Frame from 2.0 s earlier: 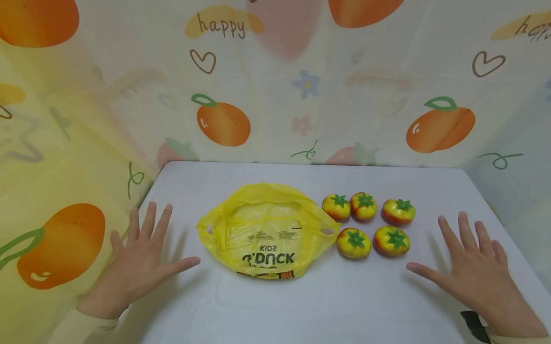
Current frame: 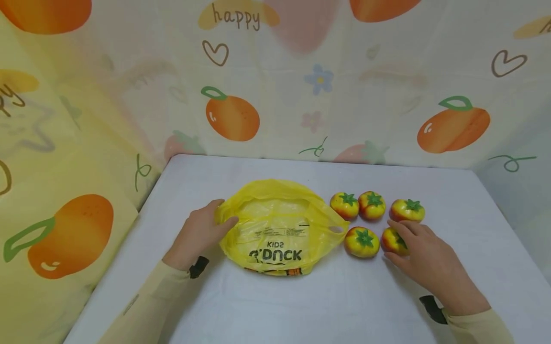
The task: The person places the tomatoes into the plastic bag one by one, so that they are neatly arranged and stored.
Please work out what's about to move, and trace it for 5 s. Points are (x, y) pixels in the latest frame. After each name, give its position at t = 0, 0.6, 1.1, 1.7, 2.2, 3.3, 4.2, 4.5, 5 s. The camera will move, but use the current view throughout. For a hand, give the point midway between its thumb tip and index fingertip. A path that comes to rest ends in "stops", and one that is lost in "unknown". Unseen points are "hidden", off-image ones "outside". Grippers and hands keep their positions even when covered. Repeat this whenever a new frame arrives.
yellow plastic bag: (279, 227) (279, 227) (277, 228) (266, 228) (265, 228) (267, 227) (266, 227) (266, 228) (271, 228)
yellow-red tomato: (398, 241) (398, 238) (365, 213) (289, 203) (257, 205) (251, 211) stops
left hand: (225, 210) (220, 213) (217, 213) (214, 210) (211, 212) stops
right hand: (380, 240) (379, 237) (349, 214) (275, 204) (242, 205) (236, 211) (236, 211) (254, 210) (332, 227)

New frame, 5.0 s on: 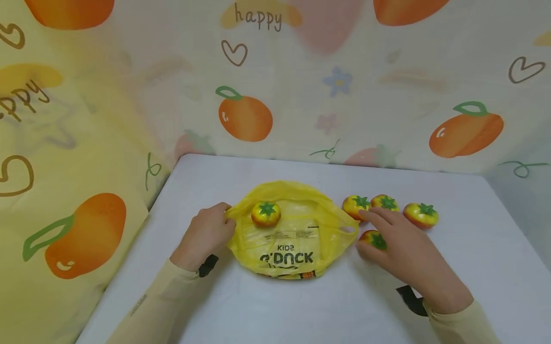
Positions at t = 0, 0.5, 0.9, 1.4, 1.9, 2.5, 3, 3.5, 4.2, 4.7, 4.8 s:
yellow-red tomato: (374, 245) (374, 245) (375, 247) (374, 246) (380, 240) (355, 212) (315, 207) (302, 209) (296, 209) stops
right hand: (350, 230) (361, 243) (358, 243) (356, 243) (361, 239) (339, 211) (301, 206) (287, 208) (283, 208) stops

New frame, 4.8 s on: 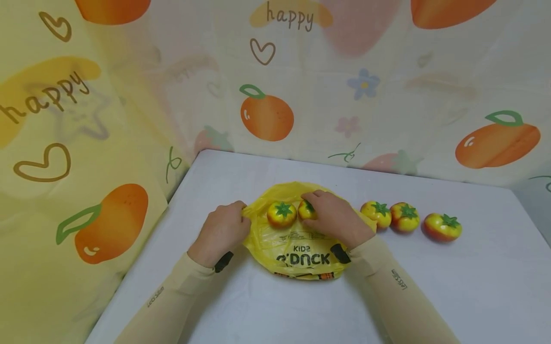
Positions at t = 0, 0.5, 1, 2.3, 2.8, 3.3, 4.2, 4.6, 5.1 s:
yellow-red tomato: (443, 226) (443, 226) (443, 226) (443, 226) (441, 226) (441, 225) (438, 218) (408, 216) (339, 219)
right hand: (297, 209) (300, 210) (341, 210) (431, 215) (424, 218) (424, 220) (419, 213) (387, 211) (321, 217)

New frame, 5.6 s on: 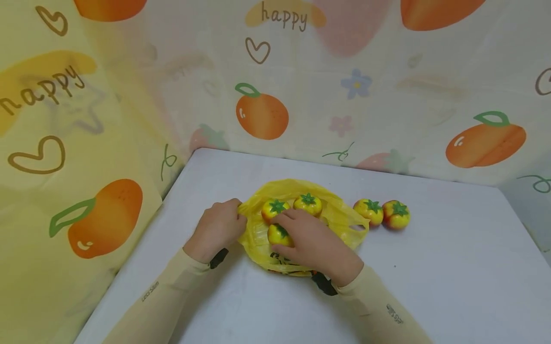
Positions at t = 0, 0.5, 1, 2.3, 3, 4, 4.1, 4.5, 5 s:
yellow-red tomato: (282, 235) (269, 241) stops
right hand: (266, 236) (254, 242) (253, 240) (294, 227) (378, 202) (382, 208) (382, 209) (383, 209) (390, 207)

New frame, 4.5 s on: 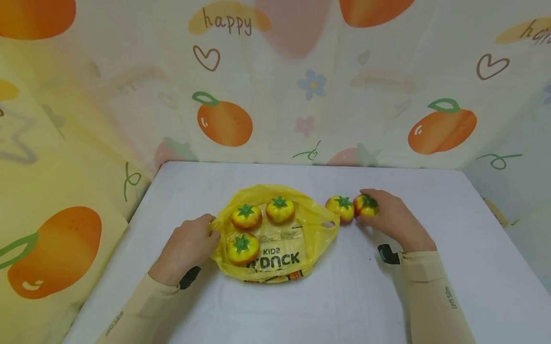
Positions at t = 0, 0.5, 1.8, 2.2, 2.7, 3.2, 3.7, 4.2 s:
yellow-red tomato: (367, 206) (371, 203) (304, 216) (281, 237) (274, 250) (273, 254) stops
right hand: (352, 205) (358, 201) (292, 216) (268, 240) (262, 252) (260, 255) (260, 256) (263, 244)

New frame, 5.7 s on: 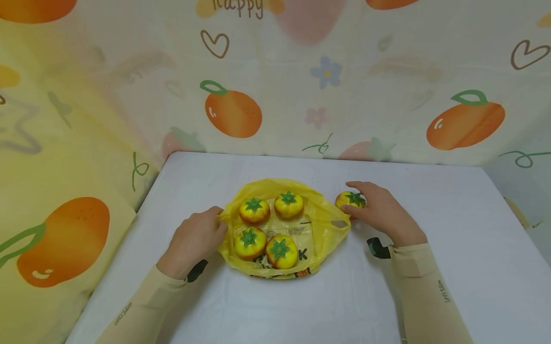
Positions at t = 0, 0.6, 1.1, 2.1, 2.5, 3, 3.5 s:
yellow-red tomato: (350, 203) (349, 203) (352, 201) (328, 203) (310, 216) (301, 225) (301, 226)
right hand: (339, 196) (337, 199) (338, 197) (314, 200) (296, 214) (287, 223) (286, 225)

